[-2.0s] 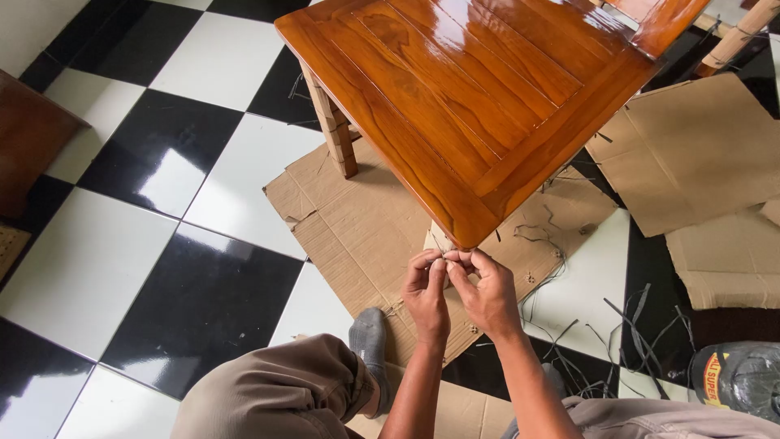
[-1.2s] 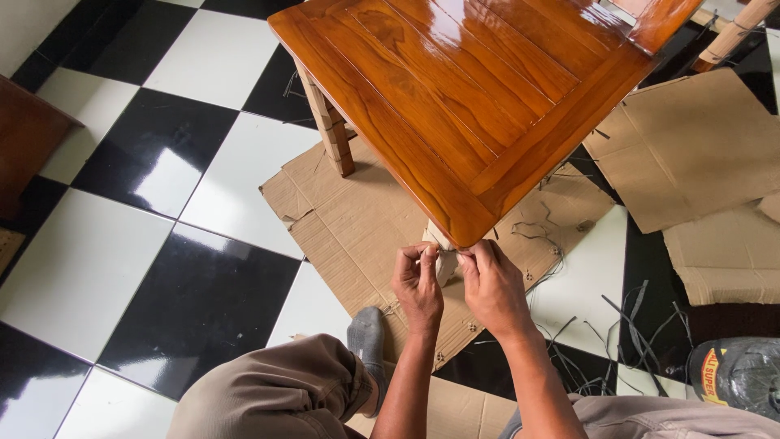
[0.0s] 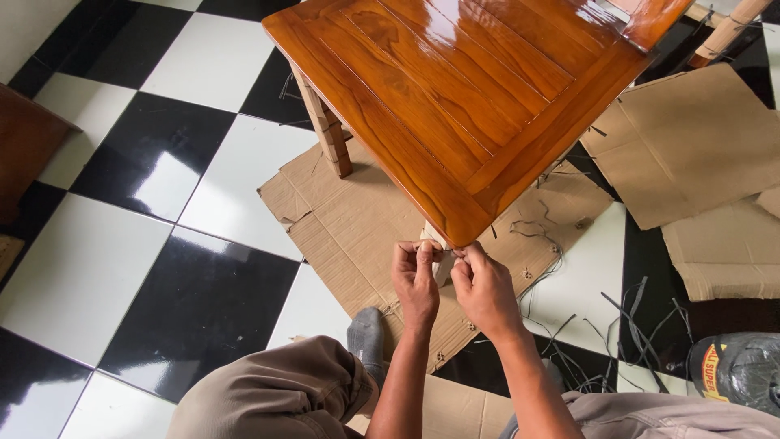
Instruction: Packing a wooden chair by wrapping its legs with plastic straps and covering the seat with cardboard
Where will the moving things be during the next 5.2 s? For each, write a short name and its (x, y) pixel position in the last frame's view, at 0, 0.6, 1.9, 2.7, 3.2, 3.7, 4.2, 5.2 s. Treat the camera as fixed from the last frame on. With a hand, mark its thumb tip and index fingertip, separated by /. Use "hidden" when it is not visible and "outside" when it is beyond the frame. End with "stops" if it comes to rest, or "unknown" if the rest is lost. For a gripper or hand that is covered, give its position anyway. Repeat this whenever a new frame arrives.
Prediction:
left hand: (428, 241)/(431, 249) (433, 243)/(434, 252) (431, 241)/(433, 250) (447, 261)/(446, 263) (451, 264)/(451, 261) (446, 257)/(444, 254) (442, 255)/(444, 256) (438, 259)/(445, 258)
right hand: (459, 261)/(455, 260) (456, 273)/(446, 275) (458, 266)/(451, 261) (450, 261)/(449, 258) (453, 258)/(448, 254) (455, 259)/(448, 256) (453, 259)/(458, 256) (447, 263)/(446, 257)

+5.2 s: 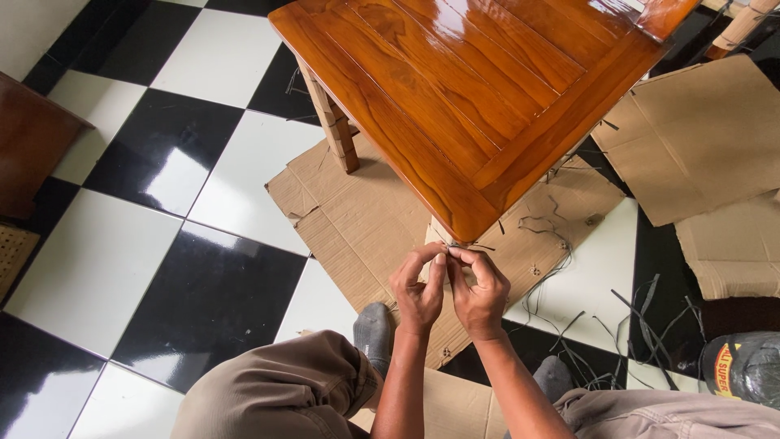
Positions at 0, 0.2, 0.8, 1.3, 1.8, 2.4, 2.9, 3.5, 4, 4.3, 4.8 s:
right hand: (450, 257)/(448, 252) (452, 255)/(450, 252) (452, 255)/(451, 253) (450, 256)/(448, 254) (453, 255)/(450, 254) (455, 254)/(456, 251) (462, 260)/(469, 253) (457, 262)/(464, 258) (458, 263)/(463, 257) (455, 265)/(457, 259) (447, 268)/(450, 261)

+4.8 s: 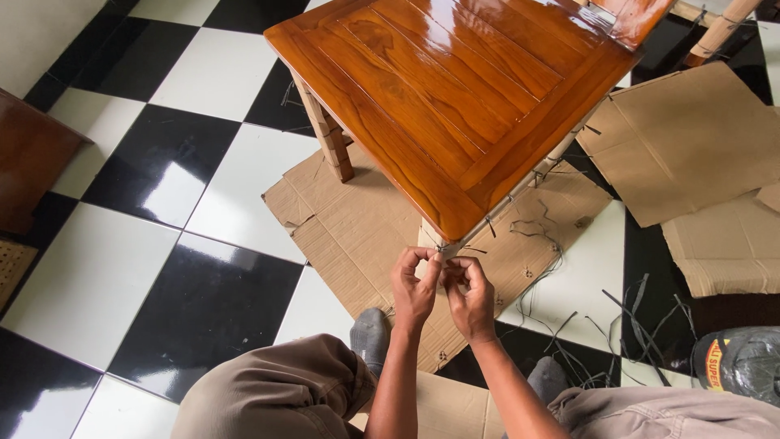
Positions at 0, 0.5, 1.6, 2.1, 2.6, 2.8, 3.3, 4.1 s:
black plastic strap: (441, 249) (427, 242) stops
black plastic strap: hidden hidden hidden (556, 312) (530, 333) (524, 337) (519, 336) (499, 287)
left hand: (439, 257)/(438, 261) (437, 275)/(437, 284) (469, 327)/(466, 334) (475, 325)/(472, 331) (477, 328)/(472, 336) (476, 327)/(473, 335) (485, 330)/(480, 337) (482, 285)/(481, 286)
right hand: (443, 273)/(445, 266) (455, 294)/(454, 293) (539, 333)/(539, 327) (571, 303)/(568, 297) (532, 339)/(538, 342) (530, 343)/(533, 348) (521, 342)/(521, 342) (504, 286)/(502, 293)

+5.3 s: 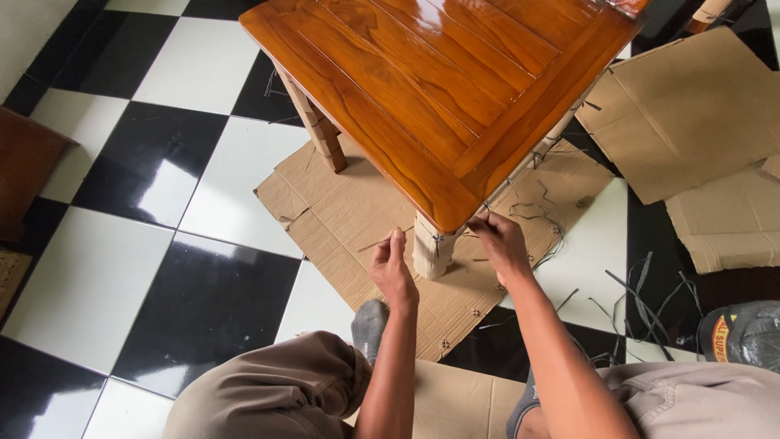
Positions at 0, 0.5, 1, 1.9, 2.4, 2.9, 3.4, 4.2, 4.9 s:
black plastic strap: (420, 228) (445, 258) (442, 259) (437, 267) (438, 271) (439, 272) (435, 269) (433, 262) (436, 258)
left hand: (400, 229)/(398, 229) (428, 251)/(425, 248) (434, 259)/(431, 257) (440, 272)/(436, 272) (440, 281)/(436, 278) (435, 288)/(439, 278) (435, 285)/(434, 281) (426, 253)/(429, 261) (436, 270)/(435, 256)
right hand: (468, 222)/(467, 228) (463, 248)/(459, 252) (451, 258)/(448, 258) (442, 263)/(440, 265) (439, 263)/(440, 264) (436, 267)/(440, 265) (440, 275)/(437, 267) (440, 268)/(441, 270) (440, 268)/(437, 268)

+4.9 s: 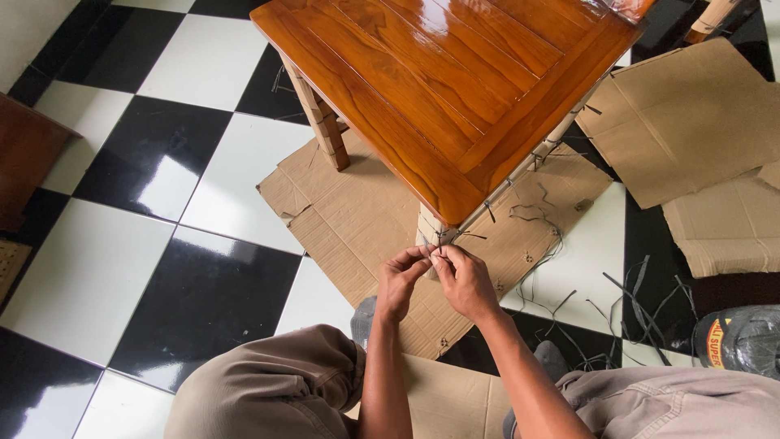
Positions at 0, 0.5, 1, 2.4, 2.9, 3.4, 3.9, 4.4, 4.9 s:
left hand: (432, 263)/(431, 250) (423, 255)/(418, 252) (418, 248)/(416, 249) (445, 264)/(439, 263) (438, 272)/(429, 262) (435, 264)/(430, 265) (430, 249)/(432, 255) stops
right hand: (437, 260)/(434, 261) (447, 262)/(444, 255) (451, 267)/(444, 262) (437, 260)/(439, 260) stops

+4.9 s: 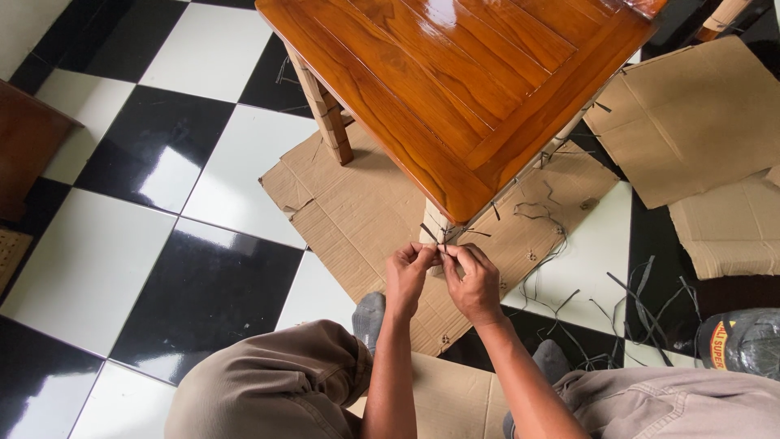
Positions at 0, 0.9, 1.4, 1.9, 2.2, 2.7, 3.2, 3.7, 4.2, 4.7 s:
black plastic strap: (440, 246) (437, 248) (437, 248) (433, 249) (432, 250) (436, 252) (425, 234) stops
left hand: (433, 246)/(436, 250) (436, 252)/(432, 248) (428, 246)/(427, 249) (419, 237)/(422, 241) (419, 232)/(421, 235) (426, 238)/(422, 240) (438, 248)/(432, 257) (480, 294)/(473, 302) (479, 315)/(475, 324) (490, 313)/(483, 320)
right hand: (446, 253)/(440, 250) (443, 255)/(440, 257) (446, 254)/(443, 252) (445, 259)/(442, 262) (443, 263)/(441, 273) (449, 265)/(447, 273) (459, 272)/(457, 276) (485, 285)/(483, 290) (543, 313)/(542, 311) (543, 311)/(538, 310)

